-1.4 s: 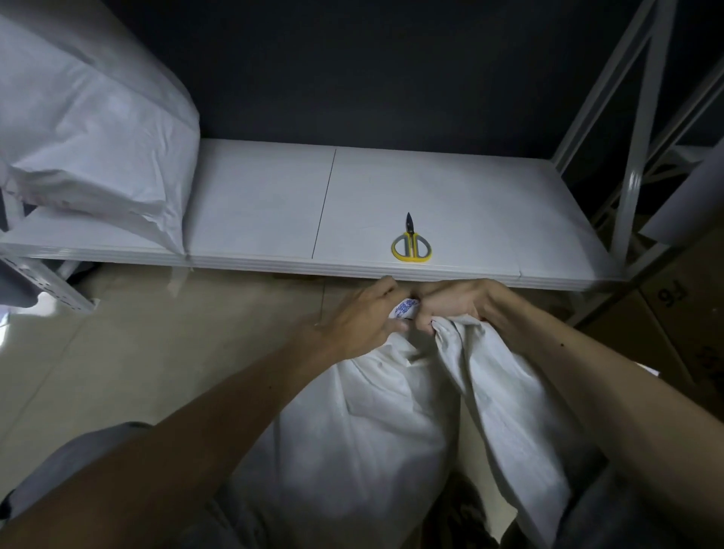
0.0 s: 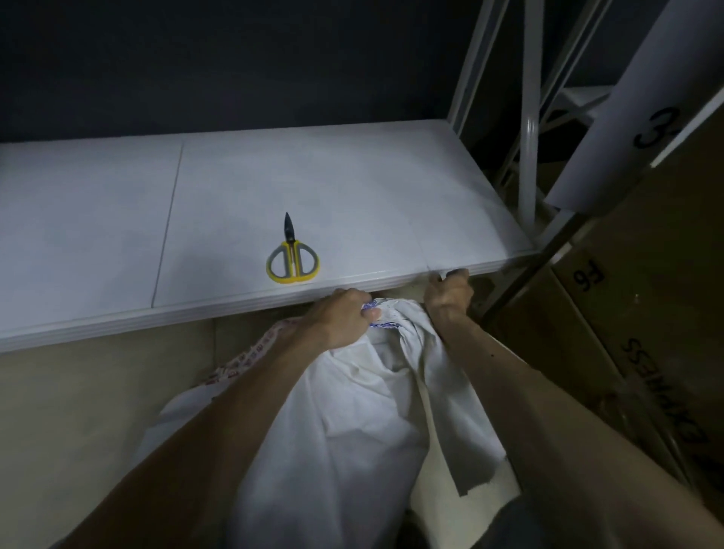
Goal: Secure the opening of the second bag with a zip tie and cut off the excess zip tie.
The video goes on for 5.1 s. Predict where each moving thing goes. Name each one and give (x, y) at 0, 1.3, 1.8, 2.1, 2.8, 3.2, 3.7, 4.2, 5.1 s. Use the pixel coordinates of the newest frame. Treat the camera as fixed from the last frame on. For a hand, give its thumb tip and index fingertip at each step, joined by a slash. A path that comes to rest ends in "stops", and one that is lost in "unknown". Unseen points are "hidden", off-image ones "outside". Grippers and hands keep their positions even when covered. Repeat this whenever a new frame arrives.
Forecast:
white woven bag: (339, 419) (276, 484) outside outside outside outside outside outside outside
white zip tie: (433, 271) (308, 279) (97, 388) (89, 422) (44, 463) (11, 481) (21, 469) (40, 449) (24, 474)
left hand: (373, 307)/(366, 311) (307, 346)/(290, 369) (177, 417)/(144, 452) (164, 431)/(137, 463) (133, 409)/(165, 439) (124, 385)/(178, 411) (116, 405)/(144, 431) (152, 410)/(165, 405) (168, 403)/(176, 431)
right hand: (439, 272)/(449, 278) (340, 290)/(334, 297) (204, 362)/(196, 371) (196, 374)/(178, 391) (165, 395)/(157, 400) (135, 417)/(150, 424) (146, 486)/(150, 405) (169, 437)/(151, 385) (180, 427)/(162, 400)

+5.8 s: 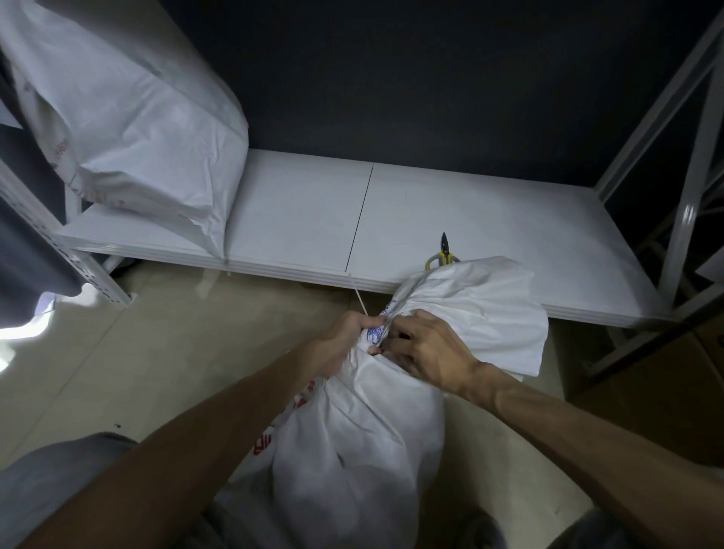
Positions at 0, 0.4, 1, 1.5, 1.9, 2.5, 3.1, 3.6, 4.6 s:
white zip tie: (364, 309) (370, 313) (380, 300) (382, 301) (382, 302) (384, 303) (384, 304) (387, 306) (377, 308)
right hand: (380, 341)/(379, 348) (389, 342)/(384, 345) (409, 314)/(404, 319) (403, 297)/(401, 303) (390, 299)/(386, 308) (395, 305)/(388, 305) (394, 305)/(388, 305) (395, 306)/(401, 297) (393, 312)/(385, 308)

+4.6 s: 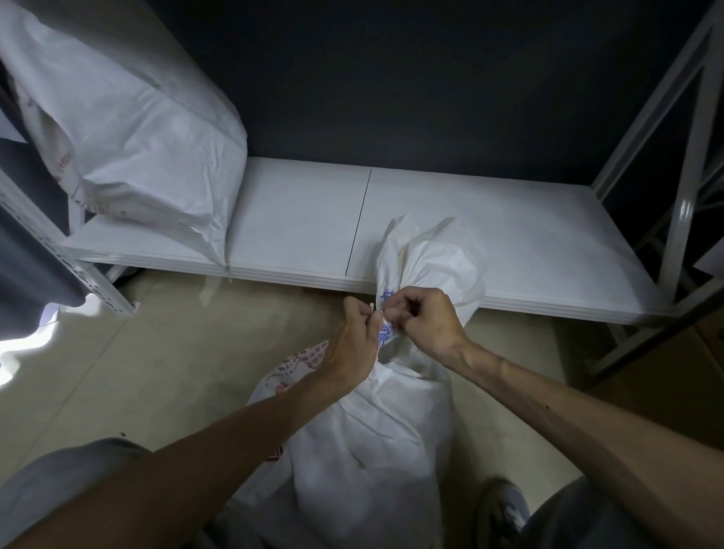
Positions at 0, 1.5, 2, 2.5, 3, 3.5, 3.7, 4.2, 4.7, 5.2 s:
white woven bag: (364, 430) (369, 431) (369, 432) (367, 433) (367, 432) (363, 430) (363, 432) (368, 436) (367, 437) (387, 421)
white zip tie: (377, 310) (381, 312) (384, 312) (383, 313) (382, 312) (383, 306) (389, 311) (398, 323) (397, 333) (440, 334)
left hand: (376, 311)/(366, 314) (378, 311)/(374, 320) (380, 314)/(378, 324) (378, 317)/(377, 325) (377, 312)/(376, 320) (374, 314)/(373, 323) (382, 320)/(381, 325) (394, 324)/(387, 331) (412, 359)/(401, 348) (436, 352)/(417, 342)
right hand: (392, 313)/(385, 310) (393, 313)/(389, 307) (401, 315)/(393, 303) (397, 318)/(392, 310) (399, 311)/(401, 295) (395, 298)/(388, 296) (388, 306)/(387, 304) (399, 314)/(397, 316) (401, 319)/(398, 326) (445, 313)/(441, 320)

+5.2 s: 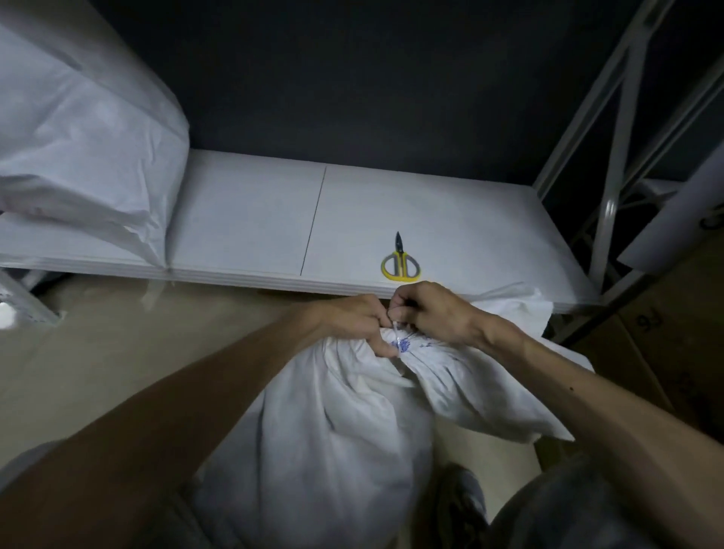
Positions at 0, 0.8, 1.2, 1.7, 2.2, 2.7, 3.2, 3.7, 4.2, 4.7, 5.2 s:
white woven bag: (345, 424) (364, 454) (370, 444) (378, 441) (379, 444) (380, 444) (363, 439) (367, 453) (374, 450) (374, 445) (374, 453)
white zip tie: (396, 333) (410, 350) (409, 342) (420, 332) (416, 328) (414, 328) (409, 330) (401, 324) (412, 331) (412, 322) (404, 334)
left hand: (393, 351)/(374, 342) (412, 372)/(400, 371) (407, 357)/(404, 344) (416, 337)/(419, 328) (419, 340)/(420, 339) (433, 340)/(408, 361) (420, 353)/(386, 354) (400, 340)/(402, 331) (404, 337)/(406, 330) (406, 329)/(409, 323) (400, 339)/(400, 334)
right hand: (400, 311)/(397, 319) (414, 333)/(412, 341) (415, 321)/(411, 329) (415, 316)/(417, 324) (422, 308)/(416, 316) (415, 311)/(414, 318) (406, 331)/(411, 335) (397, 322)/(408, 323) (410, 316)/(419, 319) (412, 309)/(415, 312) (399, 309)/(407, 315)

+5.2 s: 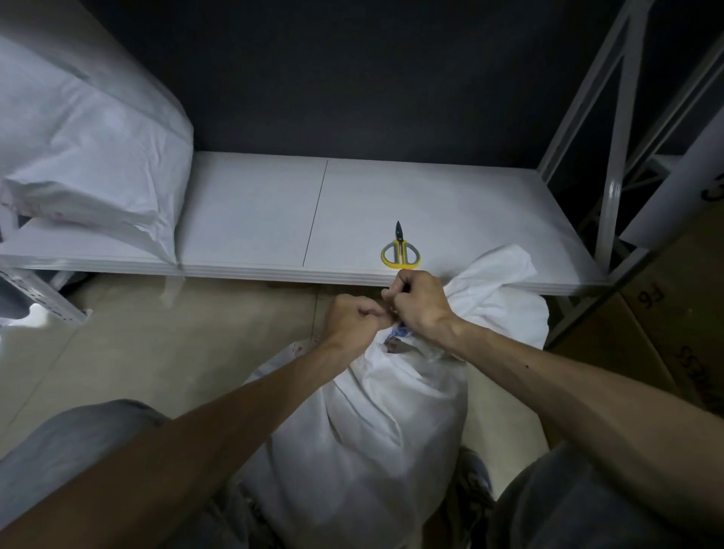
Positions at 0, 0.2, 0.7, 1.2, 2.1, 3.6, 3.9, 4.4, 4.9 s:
white woven bag: (368, 428) (369, 426) (359, 416) (388, 421) (377, 425) (375, 422) (376, 420) (374, 418) (365, 399)
white zip tie: (395, 316) (393, 304) (390, 292) (450, 301) (412, 300) (402, 291) (402, 289) (404, 291) (399, 278)
left hand: (391, 321)/(391, 316) (391, 306)/(391, 309) (390, 314)/(383, 325) (442, 325)/(447, 329) (413, 314)/(415, 302) (397, 307)/(398, 296) (397, 308)/(399, 299) (408, 310)/(402, 292) (392, 307)/(391, 303)
right hand: (389, 292)/(395, 297) (392, 288)/(396, 292) (380, 297)/(409, 306) (441, 306)/(465, 319) (419, 292)/(431, 309) (402, 282)/(417, 302) (405, 285)/(415, 302) (409, 276)/(422, 292) (397, 249)/(414, 281)

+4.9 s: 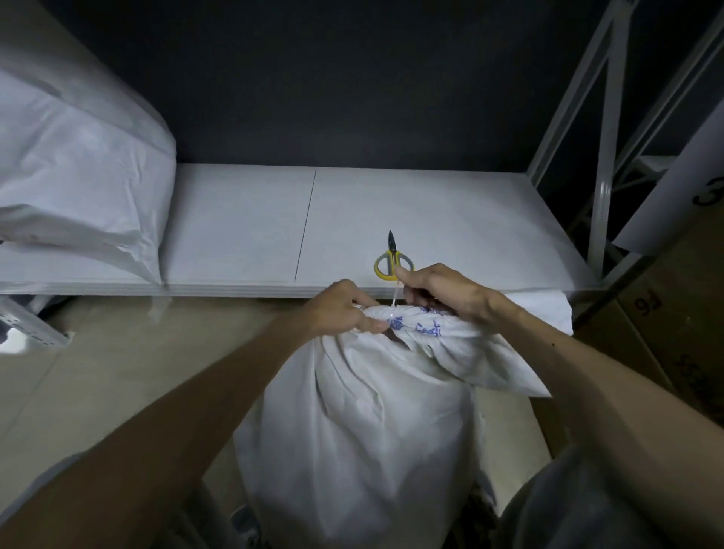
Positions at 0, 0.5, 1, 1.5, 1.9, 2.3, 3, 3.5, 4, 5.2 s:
white woven bag: (364, 424) (356, 387) (361, 371) (359, 375) (363, 406) (357, 425) (345, 424) (345, 427) stops
white zip tie: (395, 297) (361, 288) (361, 282) (363, 282) (372, 288) (377, 300) (365, 297) (366, 299) (368, 304) (368, 306)
yellow-handled scissors: (393, 258) (391, 254) (391, 255) (380, 251) (392, 239) (399, 251) (410, 300) (411, 309) stops
left hand: (389, 326)/(388, 321) (361, 306)/(356, 305) (363, 300)/(358, 299) (362, 298)/(358, 295) (372, 322)/(368, 308) (375, 332)/(372, 316) (363, 330)/(361, 316) (363, 333)/(361, 321) (365, 333)/(359, 323) (363, 336)/(352, 317)
right hand: (392, 266)/(411, 298) (396, 265)/(398, 272) (387, 258)/(405, 262) (385, 259)/(396, 267) (387, 260)/(386, 270) (386, 261)/(394, 272) (395, 314)/(415, 309) (397, 326)/(421, 309) (402, 334)/(422, 308) (396, 330)/(422, 311)

